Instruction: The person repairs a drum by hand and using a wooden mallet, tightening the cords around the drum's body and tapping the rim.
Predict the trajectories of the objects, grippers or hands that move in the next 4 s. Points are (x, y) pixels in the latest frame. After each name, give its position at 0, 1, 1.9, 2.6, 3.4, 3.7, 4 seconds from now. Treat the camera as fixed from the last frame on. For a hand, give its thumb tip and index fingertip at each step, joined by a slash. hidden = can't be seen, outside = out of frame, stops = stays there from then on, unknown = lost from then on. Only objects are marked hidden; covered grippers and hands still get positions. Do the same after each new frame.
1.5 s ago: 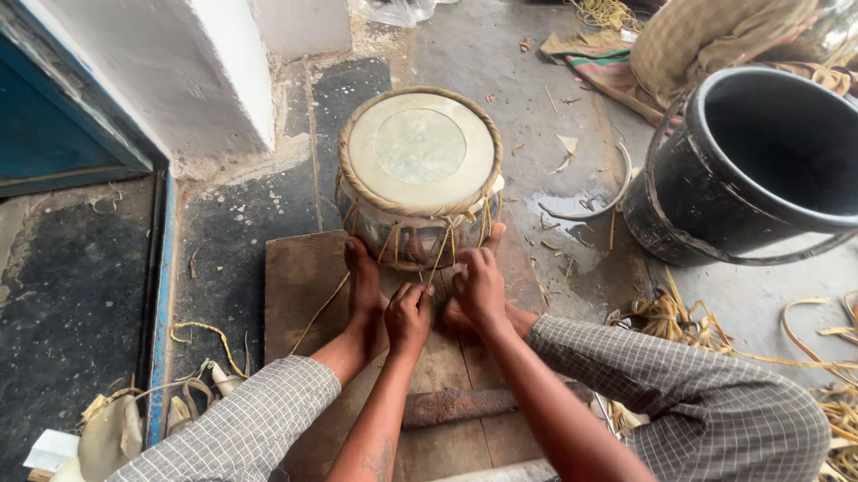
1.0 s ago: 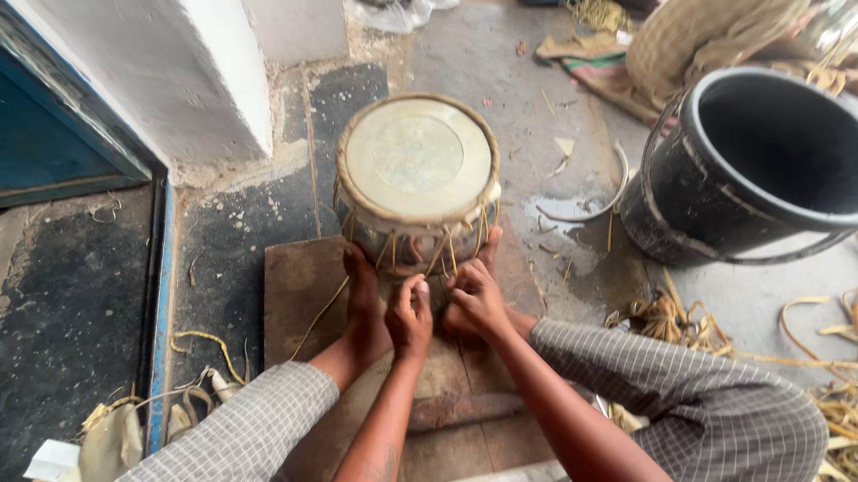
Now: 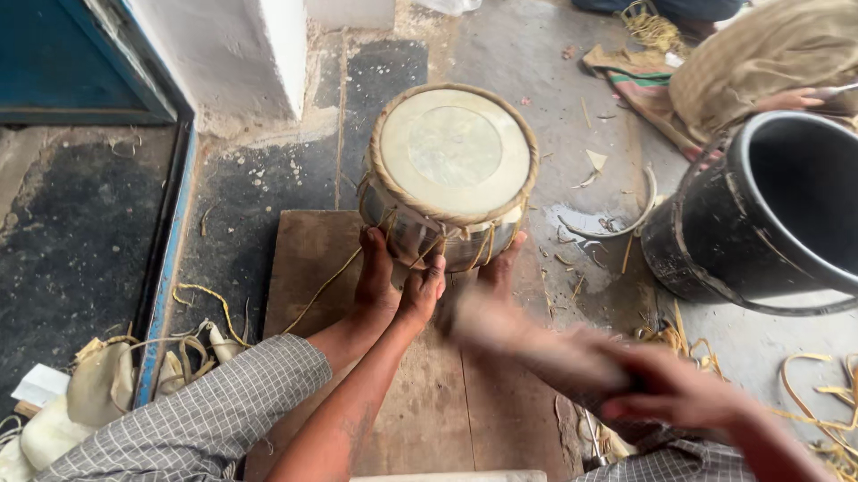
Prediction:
small drum with cream skin: (449, 174) (458, 177) (444, 164) (446, 160) (424, 172) (440, 177) (446, 169)
wooden mallet: (570, 364) (449, 310) (490, 415) stops
yellow lacing cord: (441, 249) (447, 258) (440, 254) (438, 247) (421, 263) (436, 272) (437, 262)
left hand: (438, 259)/(432, 292) (428, 248)/(430, 261) (439, 264)/(439, 272) (442, 259)/(437, 263) (452, 292)/(452, 280) (445, 289)/(441, 285) (429, 274)/(429, 270)
right hand: (613, 415)/(587, 342) (488, 340)/(483, 287) (465, 248)/(480, 242) (481, 251)/(485, 248) (454, 286)/(451, 285) (474, 242)/(485, 234) (450, 295)/(454, 290)

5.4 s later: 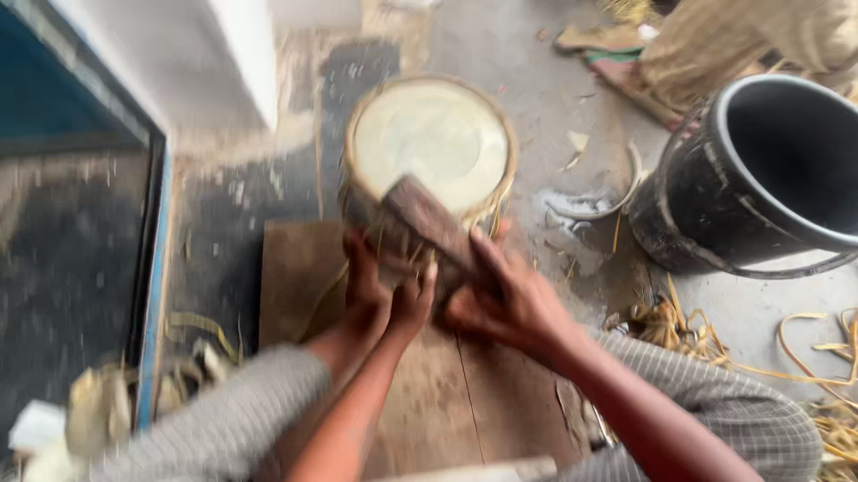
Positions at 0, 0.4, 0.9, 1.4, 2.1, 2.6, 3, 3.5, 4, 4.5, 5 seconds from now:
wooden mallet: (456, 245) (474, 404) (472, 401) (472, 401) (472, 401) (472, 401) (472, 401) (502, 408) (617, 145) (482, 390) (470, 404)
yellow lacing cord: (429, 256) (416, 252) (421, 247) (422, 248) (422, 254) (418, 264) (431, 244) (420, 242) (434, 249) (407, 249) (414, 250)
left hand: (430, 269)/(425, 268) (413, 268)/(423, 271) (426, 263)/(427, 273) (429, 267)/(424, 270) (448, 284)/(447, 272) (429, 275)/(424, 274) (430, 252)/(437, 282) (416, 253)/(418, 288) (435, 262)/(427, 287) (402, 267)/(414, 273) (419, 269)/(423, 276)
right hand: (480, 298)/(483, 238) (500, 432)/(476, 383) (451, 252)/(467, 244) (464, 252)/(477, 251) (449, 278)/(446, 269) (441, 262)/(452, 256) (443, 357)/(447, 328) (519, 431)/(500, 396) (567, 258)/(578, 224) (516, 418)/(484, 368) (443, 248)/(456, 233)

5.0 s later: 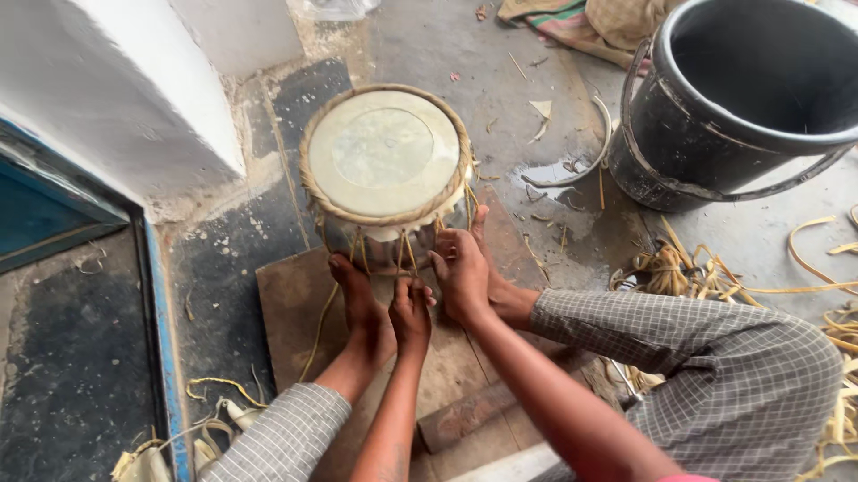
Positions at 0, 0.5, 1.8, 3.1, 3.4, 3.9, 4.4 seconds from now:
small drum with cream skin: (387, 177) (391, 185) (403, 187) (401, 177) (412, 185) (394, 179) (392, 179)
wooden mallet: (499, 398) (499, 398) (499, 398) (605, 105) (453, 290) (488, 402) (488, 402)
yellow lacing cord: (408, 262) (404, 266) (408, 283) (410, 258) (417, 253) (402, 265) (404, 263)
left hand: (417, 279)/(423, 286) (413, 279)/(411, 279) (424, 294)/(421, 288) (395, 265)/(394, 271) (401, 272)/(404, 277) (408, 282)/(414, 288) (413, 282)/(413, 286)
right hand: (435, 255)/(445, 237) (438, 257)/(451, 251) (431, 275)/(441, 266) (603, 212)/(642, 108) (490, 338)/(471, 272) (493, 378)/(477, 363) (436, 247)/(448, 240)

